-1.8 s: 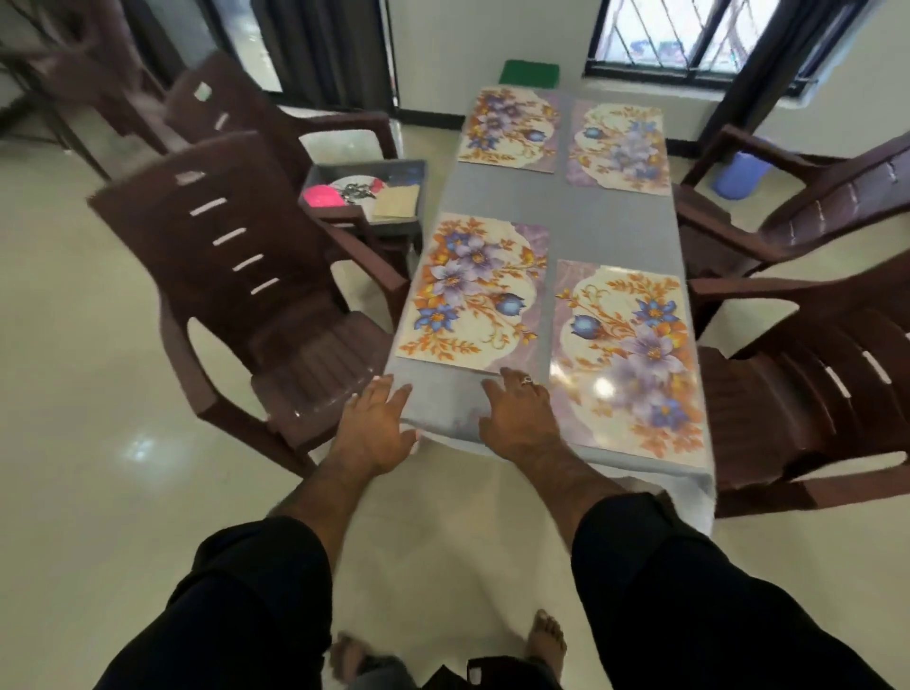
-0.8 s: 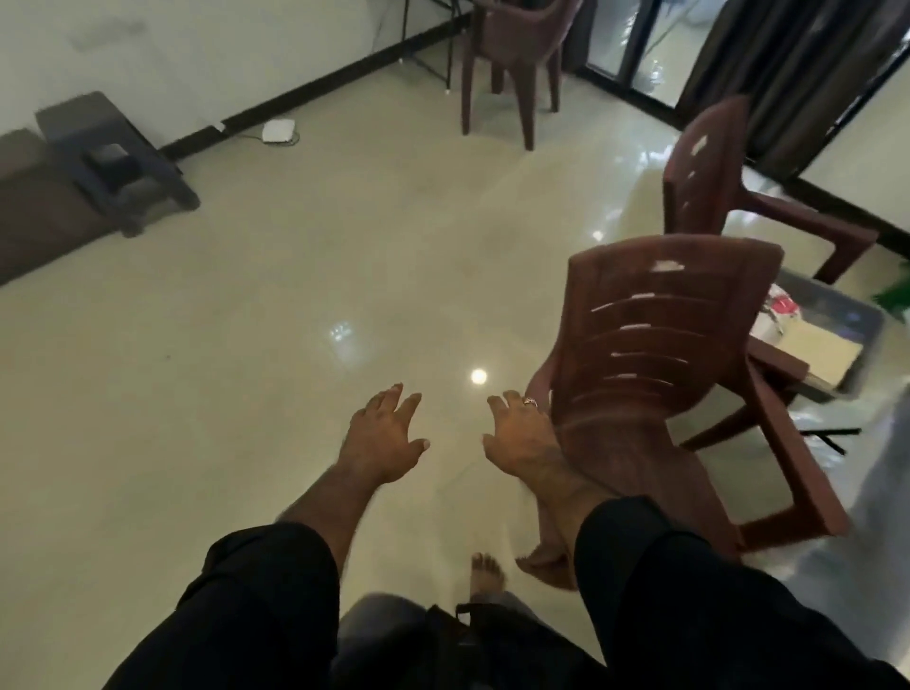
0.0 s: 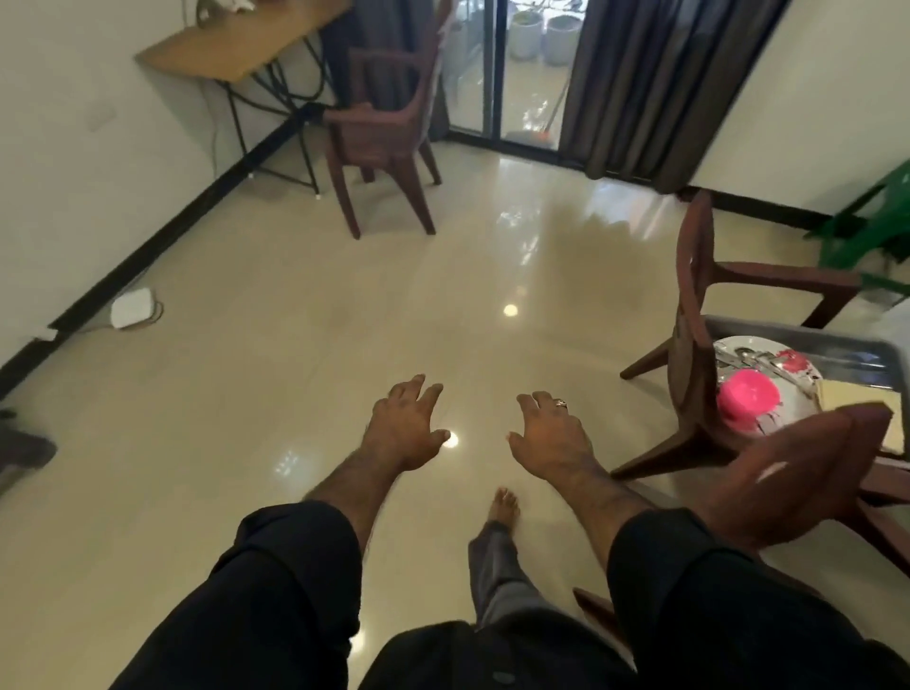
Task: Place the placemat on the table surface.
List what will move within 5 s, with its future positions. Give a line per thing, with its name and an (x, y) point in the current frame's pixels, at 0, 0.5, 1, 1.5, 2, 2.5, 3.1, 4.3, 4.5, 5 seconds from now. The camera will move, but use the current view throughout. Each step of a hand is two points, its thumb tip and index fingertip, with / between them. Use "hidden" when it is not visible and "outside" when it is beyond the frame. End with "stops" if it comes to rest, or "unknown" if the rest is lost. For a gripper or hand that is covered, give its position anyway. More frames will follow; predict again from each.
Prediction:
left hand: (448, 429)/(435, 382) (510, 245)/(504, 215) (595, 138)/(605, 120) (725, 109)/(744, 96) (900, 111)/outside outside outside outside outside outside
right hand: (509, 436)/(523, 401) (554, 252)/(567, 237) (631, 156)/(650, 150) (747, 134)/(770, 135) outside outside outside outside outside outside

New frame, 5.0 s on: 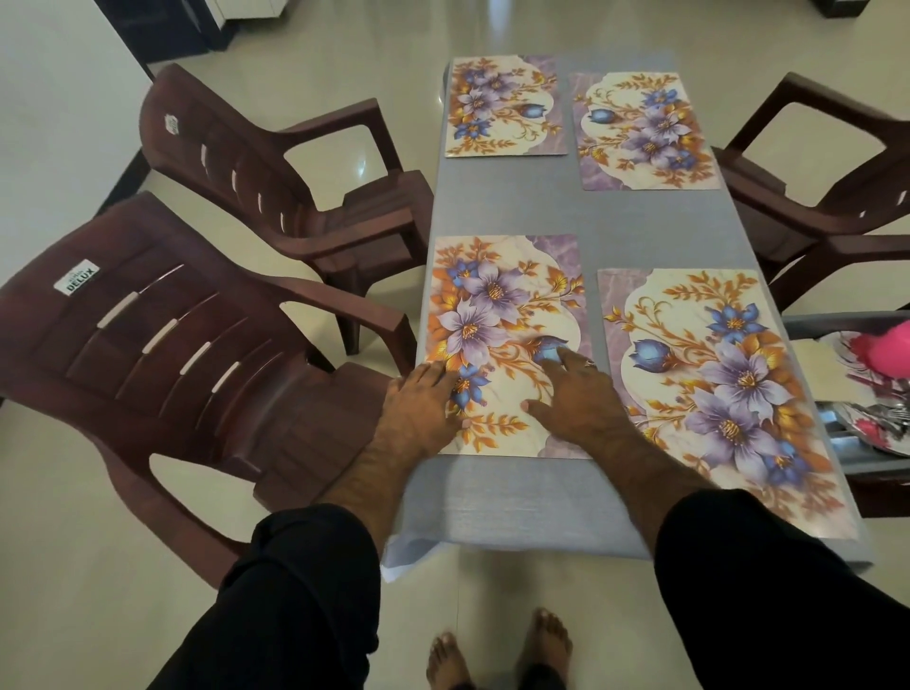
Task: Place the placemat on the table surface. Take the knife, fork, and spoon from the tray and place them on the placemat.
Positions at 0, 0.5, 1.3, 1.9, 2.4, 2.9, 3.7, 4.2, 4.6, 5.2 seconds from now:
left hand: (471, 413)/(458, 367) (590, 433)/(569, 383) (684, 478)/(655, 414) (690, 487)/(658, 421) (669, 460)/(630, 398) (489, 448)/(462, 405) (477, 450)/(443, 405) (673, 463)/(636, 400) outside/(905, 432) outside
right hand: (521, 399)/(545, 357) (690, 415)/(709, 368) (794, 471)/(777, 425) (796, 478)/(780, 429) (774, 452)/(759, 401) (583, 447)/(581, 402) (587, 450)/(584, 404) (834, 461)/(822, 407) outside outside

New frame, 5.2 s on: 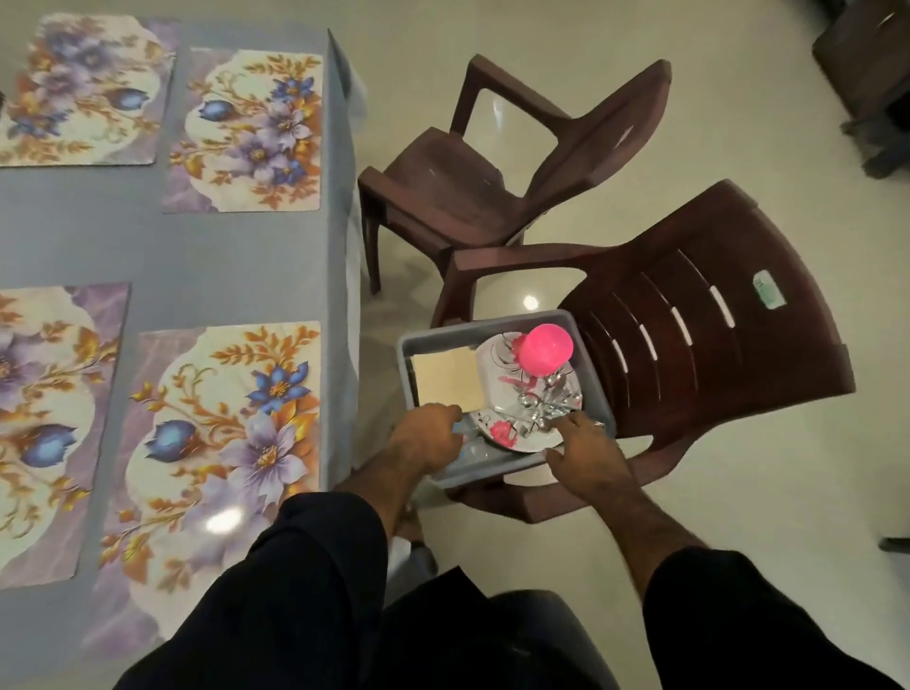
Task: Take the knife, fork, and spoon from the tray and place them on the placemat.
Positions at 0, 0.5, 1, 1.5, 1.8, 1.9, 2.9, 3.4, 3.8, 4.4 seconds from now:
steel table knife: hidden hidden (517, 405) hidden hidden hidden hidden (483, 394) (411, 465) (214, 642)
steel spoon: hidden hidden hidden hidden (524, 406) (503, 402) (456, 402) (433, 398) (348, 496) outside
steel fork: hidden hidden hidden hidden hidden hidden (517, 404) (514, 385) (449, 452) (289, 591)
left hand: (464, 436)/(453, 423) (497, 418)/(490, 411) (506, 422)/(499, 421) (519, 418)/(507, 402) (527, 410)/(520, 404) (507, 412)/(503, 402) (450, 420)/(460, 415) (453, 394)/(454, 398) (384, 483)/(379, 477) outside
right hand: (546, 455)/(552, 427) (552, 429)/(550, 417) (548, 431)/(538, 411) (553, 422)/(549, 419) (539, 410)/(535, 398) (542, 401)/(538, 384) (521, 419)/(519, 421) (528, 398)/(525, 407) (456, 447)/(464, 471) (286, 621)/(296, 614)

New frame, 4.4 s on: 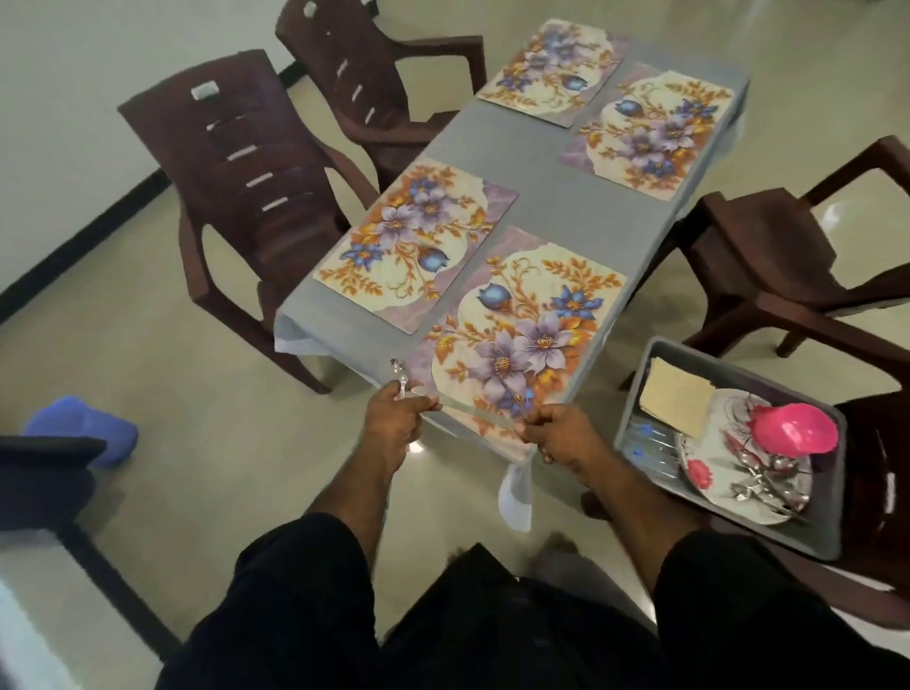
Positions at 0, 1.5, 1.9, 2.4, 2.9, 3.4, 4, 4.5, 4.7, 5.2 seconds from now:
steel spoon: (401, 384) (431, 337) (479, 308) (514, 295) (559, 260) (563, 254) stops
steel fork: (533, 420) (520, 378) (565, 325) (571, 306) (598, 251) (600, 241) (555, 217) (583, 227) (574, 235) (554, 252)
left hand: (435, 403)/(427, 396) (426, 331)/(430, 351) (479, 308)/(479, 308) (507, 298)/(511, 299) (519, 249)/(524, 250) (529, 233)/(528, 240) (549, 231)/(549, 224) (549, 284)/(547, 292) (526, 254)/(523, 261) (528, 266)/(528, 271)
right hand: (522, 435)/(527, 437) (516, 400)/(524, 405) (547, 344)/(550, 348) (552, 322)/(554, 320) (600, 277)/(591, 275) (599, 263)/(604, 268) (569, 248)/(570, 250) (594, 237)/(582, 241) (576, 254)/(573, 260) (586, 280)/(587, 283)

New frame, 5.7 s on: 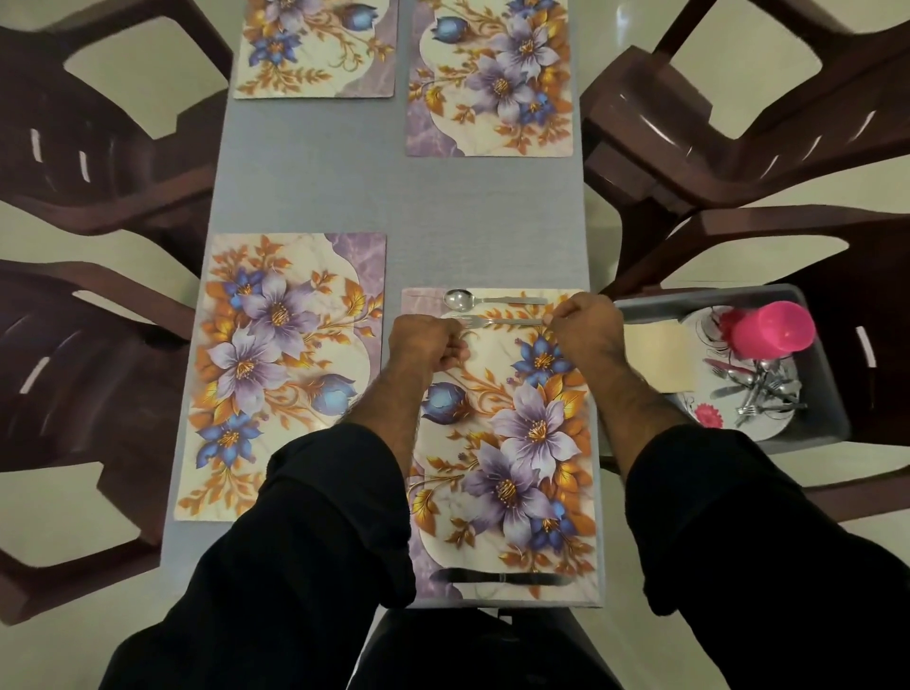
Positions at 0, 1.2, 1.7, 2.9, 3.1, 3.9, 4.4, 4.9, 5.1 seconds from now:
steel table knife: hidden hidden hidden (746, 393) (755, 393) (745, 485) (453, 615) (283, 516) (279, 449)
steel spoon: hidden (782, 381) (782, 381) (782, 383) (801, 382) (791, 425) (499, 556) (379, 448) (367, 409)
steel fork: hidden hidden (754, 377) (765, 386) (779, 379) (782, 432) (510, 555) (390, 452) (376, 414)
left hand: (456, 326)/(458, 338) (770, 389)/(756, 412) (737, 411)/(737, 417) (723, 407)/(719, 397) (731, 409)/(727, 403) (689, 486)/(707, 511) (421, 629)/(428, 629) (228, 542)/(220, 536) (214, 467)/(212, 465)
right hand: (559, 313)/(560, 317) (858, 437)/(865, 448) (789, 425)/(778, 403) (782, 395)/(781, 394) (800, 402)/(800, 401) (759, 438)/(778, 455) (487, 579)/(527, 572) (364, 480)/(367, 480) (354, 432)/(364, 436)

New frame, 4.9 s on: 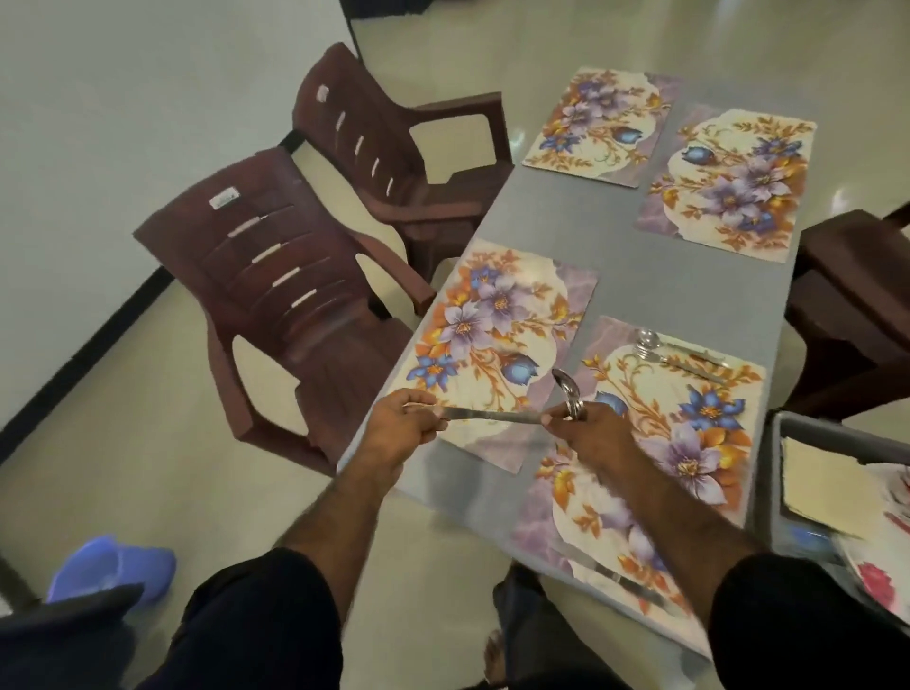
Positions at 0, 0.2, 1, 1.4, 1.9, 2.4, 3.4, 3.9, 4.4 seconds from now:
steel table knife: (483, 414) (487, 377) (516, 278) (524, 267) (524, 262) (523, 256) (510, 252) stops
steel spoon: (570, 397) (559, 375) (560, 280) (573, 258) (583, 254) (584, 251) (479, 331) (453, 420) (452, 425)
steel fork: (574, 405) (562, 384) (560, 296) (574, 269) (584, 264) (585, 261) (523, 370) (497, 427) (499, 429)
left hand: (438, 416)/(435, 409) (439, 370)/(441, 367) (500, 287)/(507, 290) (499, 266)/(506, 268) (498, 255)/(485, 246) (504, 245)/(486, 244) (455, 335)/(451, 344) (421, 407)/(424, 407) (423, 409)/(417, 400)
right hand: (545, 419)/(546, 421) (539, 392)/(543, 399) (535, 284)/(532, 302) (555, 272)/(554, 281) (562, 269)/(568, 281) (561, 260)/(570, 277) (512, 333)/(515, 343) (481, 432)/(495, 445) (482, 440)/(495, 448)

